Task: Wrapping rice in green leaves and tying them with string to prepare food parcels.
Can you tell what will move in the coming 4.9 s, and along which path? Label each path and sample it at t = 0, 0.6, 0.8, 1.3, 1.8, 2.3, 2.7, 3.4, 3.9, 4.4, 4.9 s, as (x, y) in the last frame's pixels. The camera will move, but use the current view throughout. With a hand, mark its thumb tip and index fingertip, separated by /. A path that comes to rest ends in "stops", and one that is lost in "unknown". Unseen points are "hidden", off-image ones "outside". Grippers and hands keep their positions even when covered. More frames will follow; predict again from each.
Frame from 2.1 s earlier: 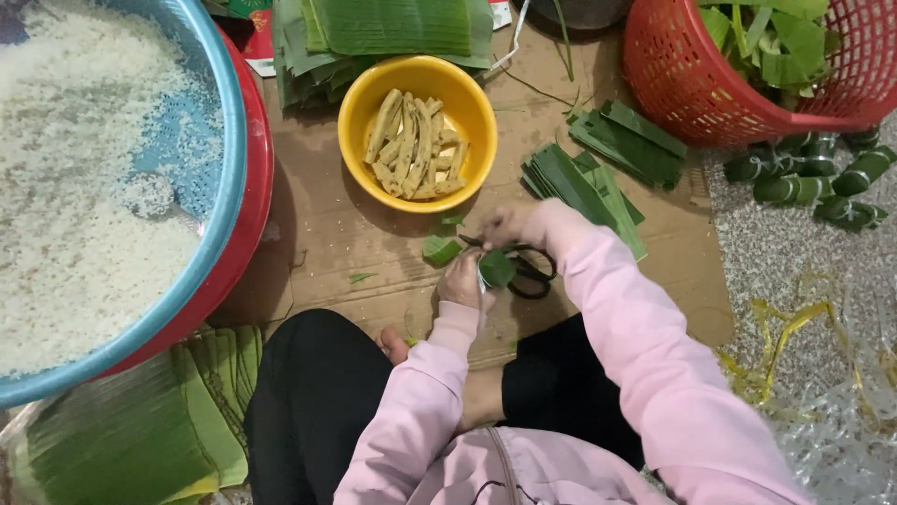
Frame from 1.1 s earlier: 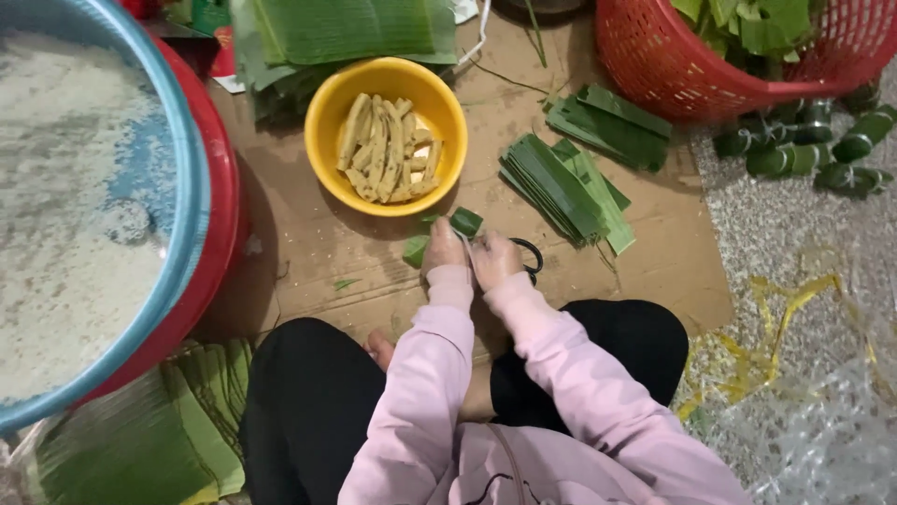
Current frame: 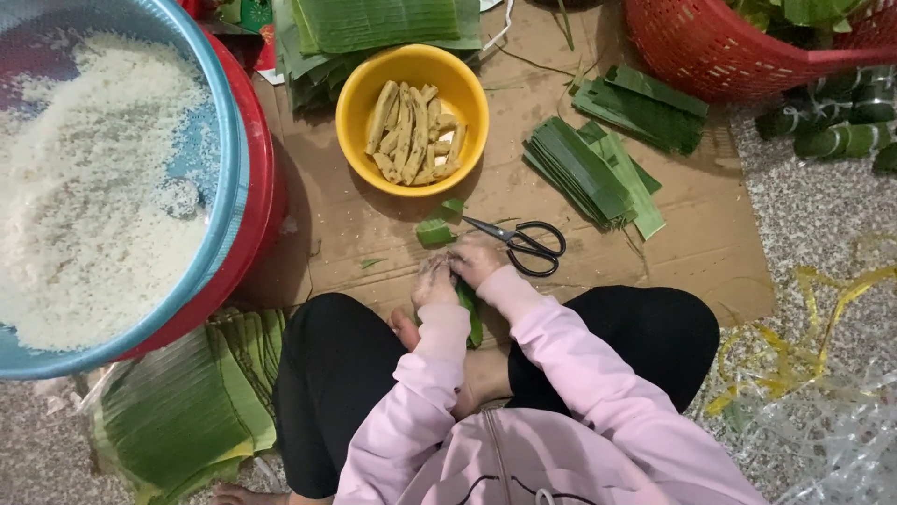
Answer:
left hand: (446, 257)/(449, 253) (437, 280)/(432, 283) (438, 252)/(434, 252) (467, 280)/(464, 266) (454, 264)/(450, 266) (458, 265)/(449, 268) (455, 268)/(452, 258) (448, 271)/(437, 272) (451, 266)/(442, 268) (454, 255)/(451, 270) (450, 269)/(447, 262)
right hand: (450, 262)/(453, 261) (453, 269)/(455, 266) (451, 270)/(456, 268) (451, 251)/(453, 248) (454, 284)/(456, 259) (463, 264)/(465, 262) (470, 255)/(468, 254) (469, 244)/(468, 244) (460, 257)/(458, 253) (450, 270)/(446, 252) (454, 267)/(453, 259)

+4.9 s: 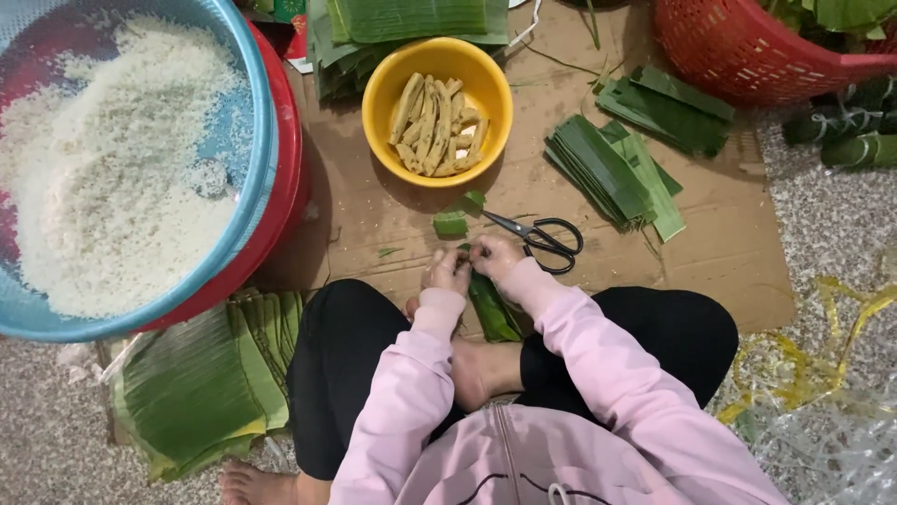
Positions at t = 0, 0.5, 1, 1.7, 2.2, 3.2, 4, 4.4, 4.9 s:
rolled banana leaf rice parcel: (486, 299) (490, 299) (484, 293) (490, 263) (493, 289) (510, 300) (484, 272) (481, 255) (482, 259)
black scissors: (535, 237) (535, 237) (535, 237) (535, 237) (534, 247) (700, 224) (518, 298) (529, 297) (540, 282)
white tying string: (472, 261) (478, 261) (471, 259) (473, 284) (478, 254) hidden hidden hidden hidden
left hand: (467, 265)/(465, 258) (473, 263)/(470, 256) (460, 264)/(456, 259) (484, 257)/(478, 270) (454, 260)/(471, 272) (492, 288)/(508, 259) (492, 284)/(489, 247) (492, 275)/(471, 220) (508, 274)/(476, 242)
right hand: (471, 263)/(471, 256) (472, 257)/(477, 245) (484, 266)/(486, 256) (466, 289)/(469, 296) (541, 269)/(551, 256) (712, 216)/(698, 212) (506, 312)/(514, 317) (521, 323)/(525, 300) (543, 297)/(538, 285)

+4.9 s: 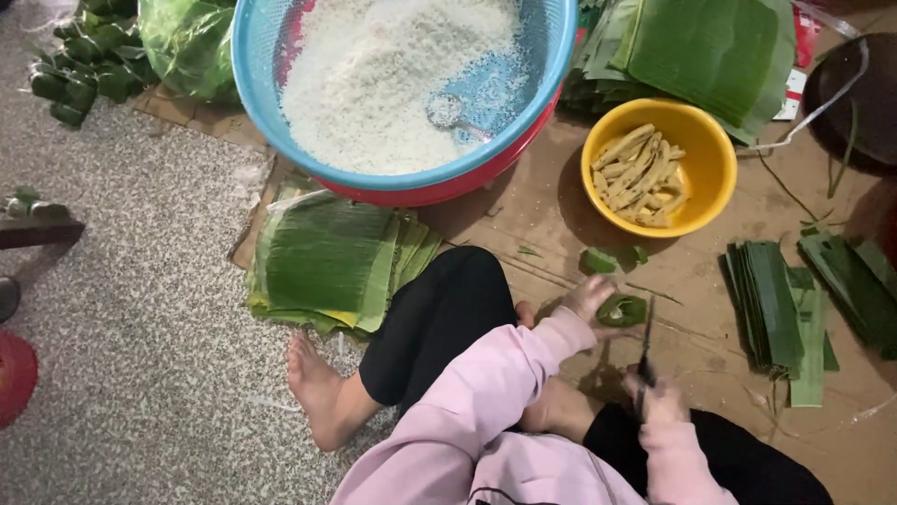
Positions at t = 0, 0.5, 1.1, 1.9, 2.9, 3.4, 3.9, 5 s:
rolled banana leaf rice parcel: (621, 310) (624, 308) (613, 325) (574, 378) (573, 372) (607, 319) (607, 336) (613, 330)
black scissors: (645, 368) (648, 352) (666, 372) (670, 416) (647, 388) (708, 354) stops
white tying string: hidden hidden hidden (542, 410) (532, 382) hidden hidden hidden
banana leaf offcut: hidden hidden hidden (621, 346) (641, 343) (671, 306) stops
left hand: (639, 336)/(625, 293) (624, 325)/(625, 289) (603, 341)/(624, 300) (625, 383)/(608, 371) (624, 376)/(614, 365) (603, 326)/(622, 288) (599, 357)/(619, 298) (602, 327)/(615, 316)
right hand: (637, 383)/(636, 370) (634, 368)/(643, 371) (668, 378)/(658, 372) (647, 478)/(677, 415) (614, 420)/(650, 383) (621, 345)/(649, 312) (621, 323)/(621, 307) (608, 332)/(620, 316)

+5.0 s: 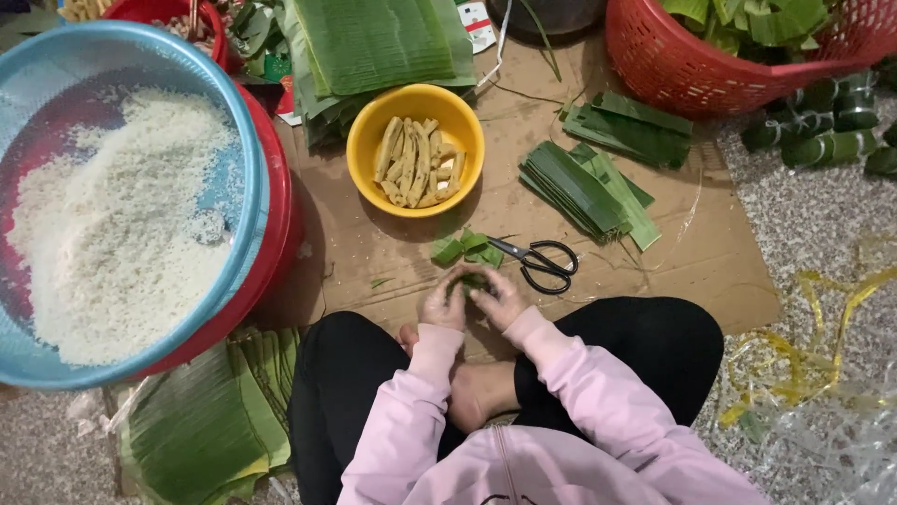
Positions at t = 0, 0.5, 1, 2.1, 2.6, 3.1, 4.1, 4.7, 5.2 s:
rolled banana leaf rice parcel: (471, 285) (465, 286) (467, 287) (466, 288) (467, 283) (464, 275) (462, 278) (451, 286) (466, 291)
left hand: (463, 289)/(465, 273) (462, 288)/(459, 271) (473, 304)/(453, 263) (464, 293)/(448, 281) (465, 307)/(450, 278) (465, 285)/(454, 270) (465, 295)/(455, 269) stops
right hand: (466, 291)/(465, 272) (469, 284)/(464, 272) (474, 293)/(467, 270) (466, 286)/(463, 278) (470, 285)/(465, 271) (466, 286)/(463, 282) (464, 287)/(455, 267) (473, 292)/(446, 279) (561, 195)/(574, 189)

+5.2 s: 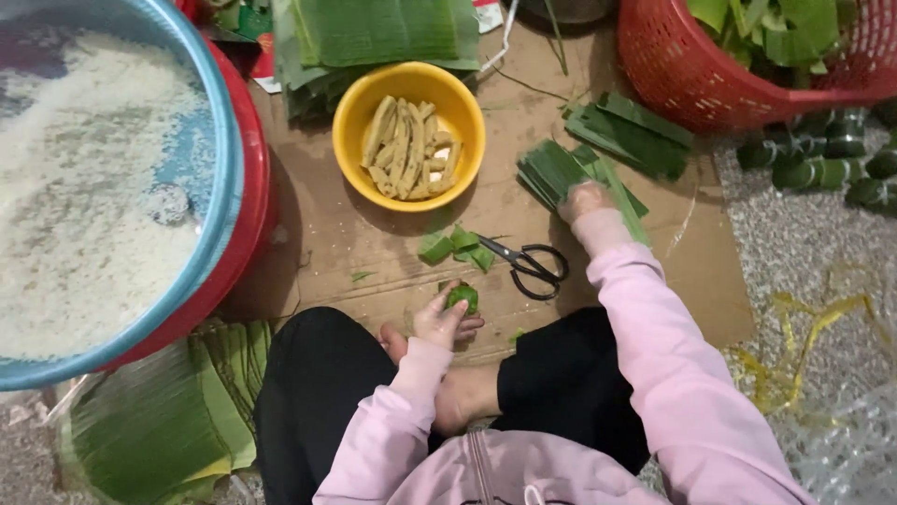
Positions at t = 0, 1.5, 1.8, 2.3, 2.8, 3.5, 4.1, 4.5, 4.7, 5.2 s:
rolled banana leaf rice parcel: (461, 299) (453, 291) (458, 291) (451, 305) (452, 308) (481, 301) (474, 294) (473, 301) (473, 298) (474, 289)
narrow banana leaf strip: (568, 175) (461, 319) (465, 322) (455, 314) (458, 319) (481, 298) hidden hidden hidden hidden
narrow banana leaf strip: hidden hidden hidden hidden hidden (562, 201) (474, 324) (464, 330) (466, 329) (468, 300)
left hand: (461, 301)/(446, 278) (444, 283)/(451, 272) (436, 284)/(449, 278) (468, 315)/(434, 276) (470, 322)/(445, 286) (499, 313)/(472, 284) (480, 308)/(473, 274) (481, 297)/(474, 275) (482, 292)/(475, 270) (472, 335)/(441, 296)
right hand: (562, 205)/(574, 201) (473, 314)/(447, 288) (469, 308)/(443, 292) (476, 310)/(445, 290) (532, 248)/(523, 228) (556, 239)/(568, 225) (500, 312)/(478, 293) (472, 295)/(476, 281) (464, 294)/(473, 274) (450, 299)/(475, 266)

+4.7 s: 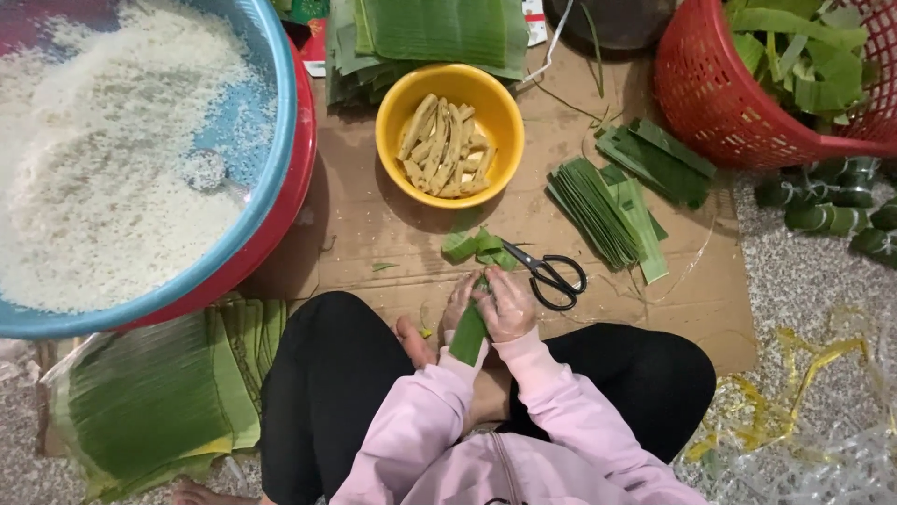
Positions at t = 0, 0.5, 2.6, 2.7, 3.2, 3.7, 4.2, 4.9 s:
rolled banana leaf rice parcel: (481, 296) (483, 287) (533, 424) (536, 422) (510, 390) (523, 366) (518, 362) (488, 314)
white tying string: hidden hidden (537, 466) (539, 465) (519, 429) hidden hidden hidden
white tying string: hidden hidden outside (619, 342) (534, 358) (530, 330) (512, 359) (492, 324)
narrow banana leaf strip: (471, 325) (475, 297) (537, 393) (541, 393) (515, 359) (521, 356) (526, 354) (491, 307)
left hand: (489, 292)/(484, 269) (476, 333)/(449, 291) (543, 447)/(536, 334) (545, 449)/(537, 336) (534, 403)/(521, 328) (530, 382)/(518, 362) (531, 390)/(515, 361) (502, 334)/(476, 313)
right hand: (475, 289)/(485, 270) (458, 295)/(485, 264) (839, 400)/(844, 403) (604, 356)/(601, 342) (534, 353)/(531, 352) (531, 368)/(540, 363) (523, 336)/(515, 334) (508, 336)/(512, 352)

